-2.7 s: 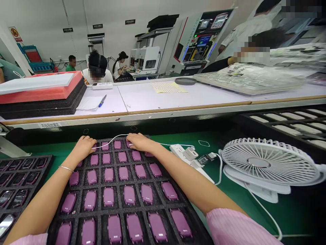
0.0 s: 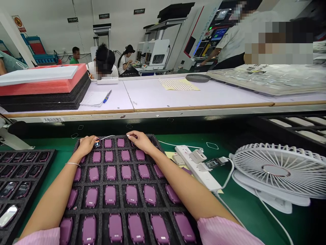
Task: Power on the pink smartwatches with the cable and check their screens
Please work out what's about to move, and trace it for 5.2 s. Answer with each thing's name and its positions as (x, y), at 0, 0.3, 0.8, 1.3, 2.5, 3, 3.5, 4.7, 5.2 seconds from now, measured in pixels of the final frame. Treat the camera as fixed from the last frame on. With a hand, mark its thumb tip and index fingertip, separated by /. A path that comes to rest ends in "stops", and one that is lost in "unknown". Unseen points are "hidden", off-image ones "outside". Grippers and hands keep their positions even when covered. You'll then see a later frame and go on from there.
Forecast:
white charging cable: (110, 136) (111, 136) (110, 136) (124, 132) (117, 136) (120, 134) (122, 135) (127, 143) (124, 142)
second white charging cable: (168, 144) (168, 144) (159, 152) (168, 147) (164, 156) hidden hidden (195, 191) (191, 187)
left hand: (96, 137)/(99, 140) (96, 137)/(99, 141) (98, 136)/(99, 137) (108, 146)/(109, 143) (110, 138)/(109, 140) (109, 134)/(106, 136) (108, 143)/(106, 140) (89, 144)/(86, 142) (84, 158)/(82, 159)
right hand: (128, 137)/(124, 136) (132, 136)/(128, 136) (120, 146)/(116, 141) (121, 139)/(120, 140) (121, 137)/(117, 137) (155, 147)/(148, 148) (150, 155)/(148, 149) (163, 151)/(152, 147) (151, 151)/(150, 154)

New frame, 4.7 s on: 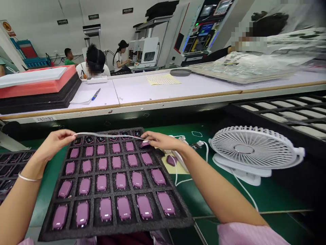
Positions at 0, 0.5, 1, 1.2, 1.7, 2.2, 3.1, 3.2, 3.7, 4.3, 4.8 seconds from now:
white charging cable: (115, 135) (115, 136) (115, 135) (115, 138) (114, 137) (114, 136) (118, 131) (118, 130) (118, 129) (120, 127) (121, 127)
second white charging cable: (177, 174) (173, 170) (174, 177) (178, 181) hidden hidden hidden hidden hidden hidden hidden
left hand: (80, 138)/(78, 137) (78, 153)/(77, 155) (76, 152)/(77, 149) (75, 147)/(75, 147) (78, 147)/(80, 151) (80, 149)/(77, 153) (90, 153)/(89, 154) (90, 152)/(90, 154) (91, 149)/(91, 147) (93, 144)/(90, 150) (93, 145)/(91, 151)
right hand: (150, 141)/(141, 139) (139, 142)/(140, 146) (138, 140)/(141, 145) (140, 139)/(139, 143) (132, 150)/(126, 147) (126, 142)/(124, 145) (125, 141)/(128, 148) (125, 141)/(127, 147) (126, 139)/(125, 143) (117, 150)/(114, 148) (112, 146)/(112, 149)

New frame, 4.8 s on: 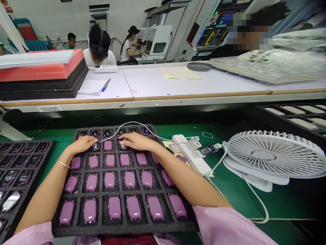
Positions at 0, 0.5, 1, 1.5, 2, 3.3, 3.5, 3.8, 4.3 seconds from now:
white charging cable: (130, 122) (131, 123) (130, 122) (133, 121) (135, 120) stops
second white charging cable: hidden hidden hidden hidden (195, 196) (195, 185) stops
pink smartwatch: (108, 146) (108, 146) (108, 146) (108, 145) (108, 139) (109, 145) stops
left hand: (99, 140)/(97, 146) (98, 139)/(97, 145) (98, 140)/(95, 145) (109, 148)/(110, 148) (109, 138)/(108, 139) (109, 139)/(111, 142) (110, 139)/(110, 144) (110, 140)/(108, 146) (110, 140)/(107, 146)
right hand: (120, 142)/(118, 144) (120, 140)/(121, 145) (120, 141)/(120, 144) (145, 141)/(140, 142) (160, 162)/(153, 157) (153, 151)/(154, 157) (153, 150)/(154, 157) (153, 151)/(154, 158) (153, 149)/(148, 151)

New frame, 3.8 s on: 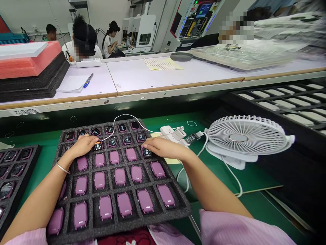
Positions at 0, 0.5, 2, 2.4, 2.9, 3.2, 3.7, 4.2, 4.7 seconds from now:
white charging cable: (123, 115) (123, 115) (113, 140) (114, 138) (113, 138) (115, 133) (119, 129) (118, 127) (118, 127)
second white charging cable: (180, 174) (178, 174) hidden hidden hidden hidden (185, 167) stops
left hand: (98, 139)/(97, 145) (98, 139)/(97, 145) (65, 164)/(63, 161) (67, 159)/(70, 162) (68, 160)/(69, 161) (80, 164)/(80, 165) (82, 163)/(82, 158) (87, 156)/(88, 161) (86, 156)/(87, 162)
right hand: (141, 146)/(143, 152) (141, 144)/(137, 146) (128, 149)/(125, 153) (128, 150)/(126, 155) (128, 150)/(127, 155) (129, 150)/(127, 155) (128, 149)/(123, 150) (116, 162)/(113, 157) (113, 152)/(111, 157)

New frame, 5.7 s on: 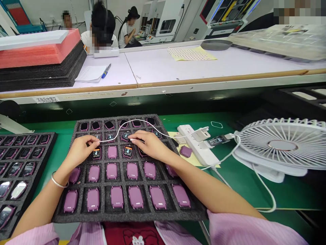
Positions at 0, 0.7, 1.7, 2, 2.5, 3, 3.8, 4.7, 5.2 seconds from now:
black foam tray: (122, 165) (122, 165) (122, 165) (122, 158) stops
white charging cable: (135, 120) (144, 116) (143, 113) (145, 110) (145, 111) (122, 137) (132, 141) (131, 136) (133, 136)
second white charging cable: (208, 167) (222, 208) (213, 200) (208, 195) (207, 198) (209, 203) (212, 201) hidden hidden
pink smartwatch: (112, 152) (112, 148) (113, 150) (113, 145) stops
pink smartwatch: hidden (174, 168) (172, 167) (171, 161) (171, 161) (189, 146) hidden hidden hidden
pink smartwatch: (150, 169) (150, 169) (150, 169) (150, 169) (150, 169) (150, 169) (150, 169) (150, 163) (151, 164)
pink smartwatch: (74, 175) (74, 175) (74, 175) (74, 175) (74, 175) (74, 175) (78, 167) stops
left hand: (102, 144)/(101, 145) (114, 150)/(113, 147) (115, 142)/(112, 150) (115, 137)/(113, 142) (118, 141)/(113, 145) (67, 141)/(66, 141) (80, 172)/(81, 163) (80, 160)/(84, 161) (80, 165)/(83, 163)
right hand: (133, 140)/(127, 140) (178, 173)/(168, 167) (167, 157)/(163, 165) (166, 152)/(163, 160) (167, 155)/(160, 159) (192, 142)/(185, 142) (172, 154)/(171, 155) (150, 156)/(143, 157) (148, 158)/(140, 159)

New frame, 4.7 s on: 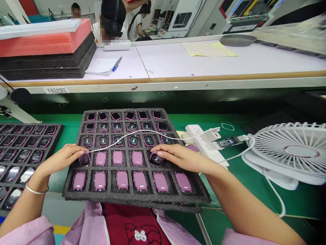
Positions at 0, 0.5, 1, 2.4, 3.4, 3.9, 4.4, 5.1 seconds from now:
white charging cable: (138, 131) (139, 131) (141, 137) (142, 121) (143, 121) (142, 127) (141, 128) (140, 136)
second white charging cable: hidden hidden hidden (212, 167) (217, 168) (216, 168) (214, 168) (218, 174)
pink smartwatch: (84, 159) (83, 160) (83, 173) stops
pink smartwatch: (101, 159) (101, 159) (101, 159) (100, 149) (99, 159) (102, 166) stops
left hand: (86, 152)/(90, 153) (86, 156)/(88, 155) (88, 167)/(86, 171) (100, 145)/(102, 145) (102, 151)/(100, 155) (103, 169)/(104, 170) (103, 169)/(104, 172) (81, 166)/(89, 164)
right hand: (156, 151)/(149, 153) (154, 153)/(145, 154) (154, 152)/(146, 154) (138, 161)/(134, 155) (136, 153)/(128, 156) (135, 153)/(128, 155) (139, 149)/(132, 151) (119, 164)/(117, 157)

